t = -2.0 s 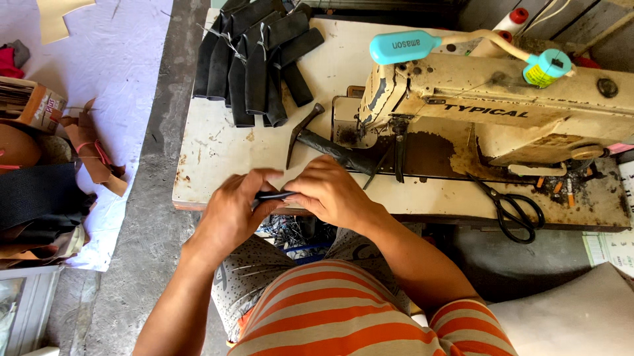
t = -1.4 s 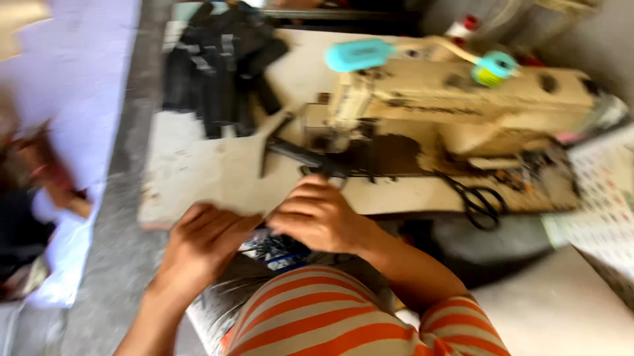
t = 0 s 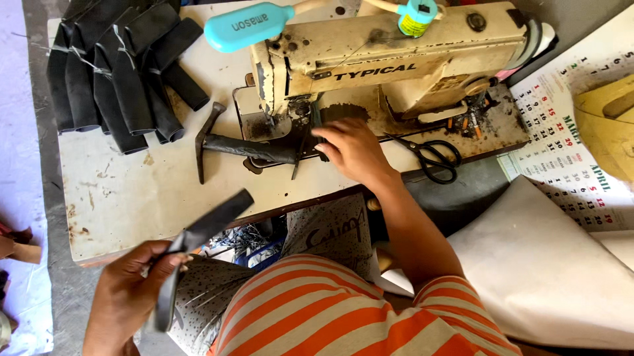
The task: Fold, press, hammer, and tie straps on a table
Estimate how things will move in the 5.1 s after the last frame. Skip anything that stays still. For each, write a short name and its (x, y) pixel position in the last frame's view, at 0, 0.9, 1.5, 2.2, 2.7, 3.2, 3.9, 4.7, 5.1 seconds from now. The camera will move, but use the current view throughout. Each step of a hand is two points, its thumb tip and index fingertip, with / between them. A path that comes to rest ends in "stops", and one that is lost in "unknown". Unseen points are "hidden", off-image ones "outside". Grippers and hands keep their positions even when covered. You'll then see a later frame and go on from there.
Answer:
black folded leather strap: (184, 242) (174, 234) (173, 217) (186, 210) (190, 210) (165, 206) (217, 243) (178, 213) (181, 225)
thin grey tie string: (298, 158) (298, 158) (290, 143) (158, 216) (182, 216) (172, 212) (214, 238) (191, 217) (196, 223)
long narrow dark leather strip: (318, 129) (325, 113) (325, 139) stops
left hand: (182, 262)/(188, 256) (169, 253)/(173, 243) (175, 231)/(181, 226) (194, 217)/(193, 206) (191, 220)/(198, 208) (155, 210)/(170, 216) (212, 238)/(214, 235) (168, 207)/(170, 209) (168, 218)/(173, 220)
right hand: (319, 152)/(310, 144) (332, 122)/(318, 104) (303, 138)/(303, 141) (194, 213)/(193, 217) (189, 211)/(204, 213) (195, 215)/(194, 221) (200, 217)/(205, 215) (219, 232)/(215, 233) (226, 221)/(231, 228)

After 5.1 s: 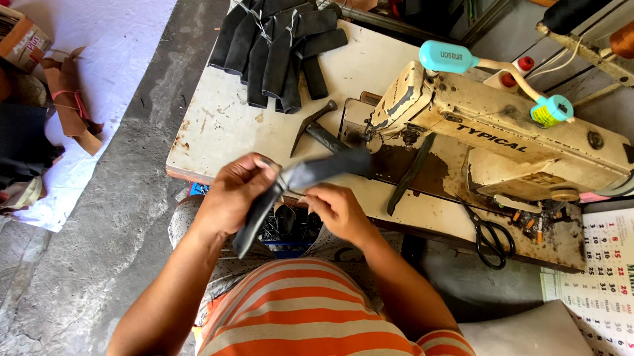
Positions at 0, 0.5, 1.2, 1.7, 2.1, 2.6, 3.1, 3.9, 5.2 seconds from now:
black folded leather strap: (280, 181) (290, 212) (301, 221) (265, 176) (256, 178) (256, 176) (256, 173) (259, 174) (244, 175)
thin grey tie string: (284, 186) (291, 198) (301, 216) (281, 198) (267, 186) (251, 172) (252, 164) (257, 176) (245, 174)
left hand: (275, 170)/(277, 174) (298, 197)/(297, 196) (303, 198)/(301, 206) (255, 171)/(257, 166) (243, 173)/(240, 172) (254, 177)/(253, 171) (254, 171)/(249, 167) (245, 177)/(250, 178) (236, 169)/(233, 170)
right hand: (307, 197)/(305, 205) (298, 188)/(293, 192) (311, 199)/(320, 203) (268, 169)/(268, 170) (260, 172)/(261, 174) (260, 165)/(261, 166) (264, 166)/(264, 165) (267, 178)/(264, 171) (264, 175)/(263, 181)

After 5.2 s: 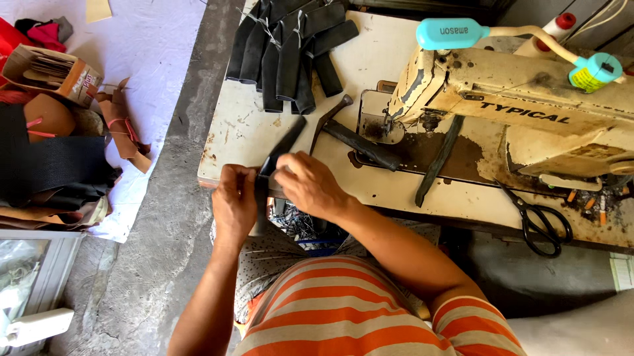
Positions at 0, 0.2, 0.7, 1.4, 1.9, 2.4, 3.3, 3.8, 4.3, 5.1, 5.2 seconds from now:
black folded leather strap: (263, 178) (266, 173) (276, 180) (271, 167) (272, 171) (273, 172) (277, 174) (280, 171) stops
thin grey tie string: (263, 177) (267, 178) (275, 181) (273, 173) (272, 167) (273, 170) (277, 173) (281, 171) (282, 174) stops
left hand: (254, 173)/(251, 174) (256, 165)/(252, 165) (274, 168)/(264, 172) (271, 173)/(271, 174) (268, 170)/(267, 171) (268, 171)/(267, 174) (274, 175)/(272, 178) (274, 172)/(278, 175) (277, 173)/(281, 176) (272, 168)/(273, 172) (271, 167)/(272, 168)
right hand: (282, 177)/(282, 182) (281, 182)/(279, 187) (277, 192)/(278, 193) (278, 164)/(279, 172) (277, 169)/(272, 167) (277, 170)/(279, 175) (279, 179)/(284, 181) (290, 178)/(287, 176) (291, 174)/(287, 172) (295, 178)/(304, 171) (287, 189)/(301, 176)

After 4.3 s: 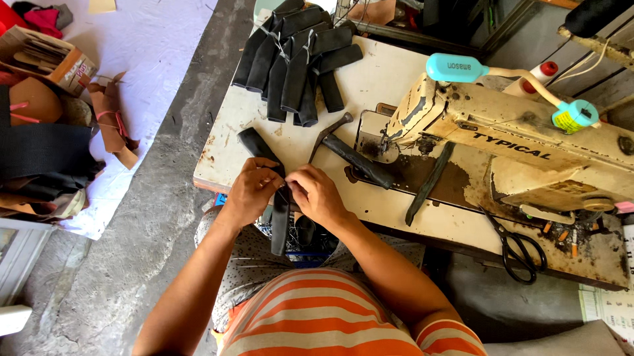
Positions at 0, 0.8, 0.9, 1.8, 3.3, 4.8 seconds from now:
black folded leather strap: (281, 180) (283, 180) (284, 181) (292, 165) (285, 188) (255, 179)
thin grey tie string: (282, 182) (284, 181) (283, 185) (292, 163) (284, 187) hidden
left hand: (278, 181)/(280, 184) (272, 176)/(272, 180) (272, 175)/(273, 176) (245, 171)/(226, 161) (280, 193)/(283, 185) (274, 206)/(266, 175)
right hand: (291, 184)/(287, 180) (296, 187)/(304, 182) (286, 198)/(300, 186) (305, 169)/(300, 171) (292, 187)/(297, 195) (297, 204)/(287, 186)

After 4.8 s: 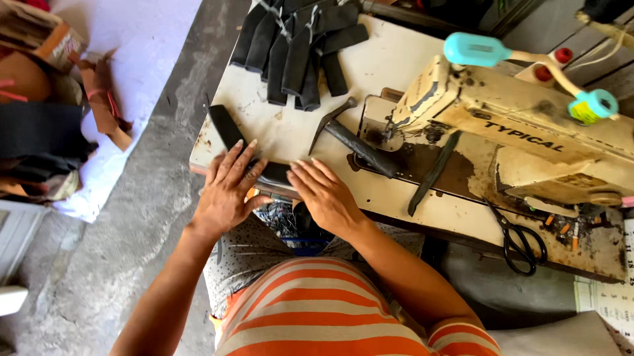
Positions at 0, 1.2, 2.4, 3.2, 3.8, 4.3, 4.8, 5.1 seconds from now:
black folded leather strap: (254, 165) (234, 190) (286, 160) (286, 158) (285, 159) (286, 158) (282, 156) (280, 156)
hammer with black wrapped handle: (353, 143) (353, 143) (353, 143) (345, 134) (353, 175) (344, 169) (329, 174) (324, 170)
thin grey tie string: hidden (237, 188) (289, 146) stops
left hand: (273, 194)/(265, 162) (245, 194)/(237, 190) (305, 197)/(299, 155) (307, 207)/(304, 161) (304, 208)/(296, 159) (306, 206)/(295, 157) (303, 202)/(273, 142) (301, 203)/(270, 144)
right hand: (297, 192)/(288, 173) (261, 237)/(250, 198) (308, 200)/(317, 166) (342, 160)/(353, 136) (349, 192)/(353, 185) (341, 184)/(347, 178) (331, 188)/(339, 185) (324, 186)/(335, 184)

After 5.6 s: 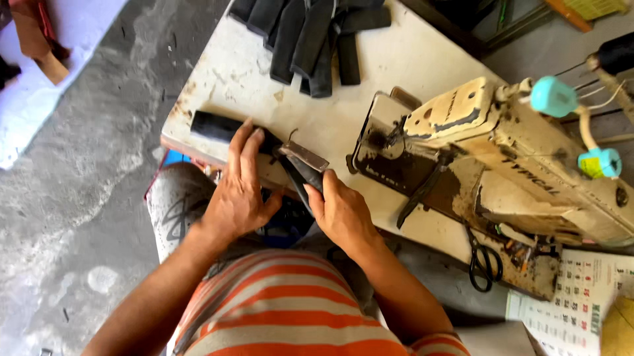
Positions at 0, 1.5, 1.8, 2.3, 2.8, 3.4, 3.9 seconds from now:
black folded leather strap: (276, 148) (275, 144) (278, 152) (285, 148) (287, 152) (263, 207) (306, 306)
hammer with black wrapped handle: (309, 173) (301, 146) (311, 159) (321, 164) (334, 181) (367, 171) (396, 204)
thin grey tie string: (290, 137) hidden hidden hidden hidden (274, 221) (323, 339)
left hand: (283, 195)/(263, 135) (290, 226)/(296, 158) (288, 231)/(298, 159) (288, 235)/(300, 164) (301, 226)/(286, 151) (253, 219)/(255, 204) (285, 307)/(285, 296)
right hand: (307, 190)/(324, 182) (302, 170)/(317, 164) (313, 178)/(327, 171) (319, 189)/(331, 188) (330, 198)/(342, 193) (336, 188)/(347, 168) (337, 314)/(344, 307)

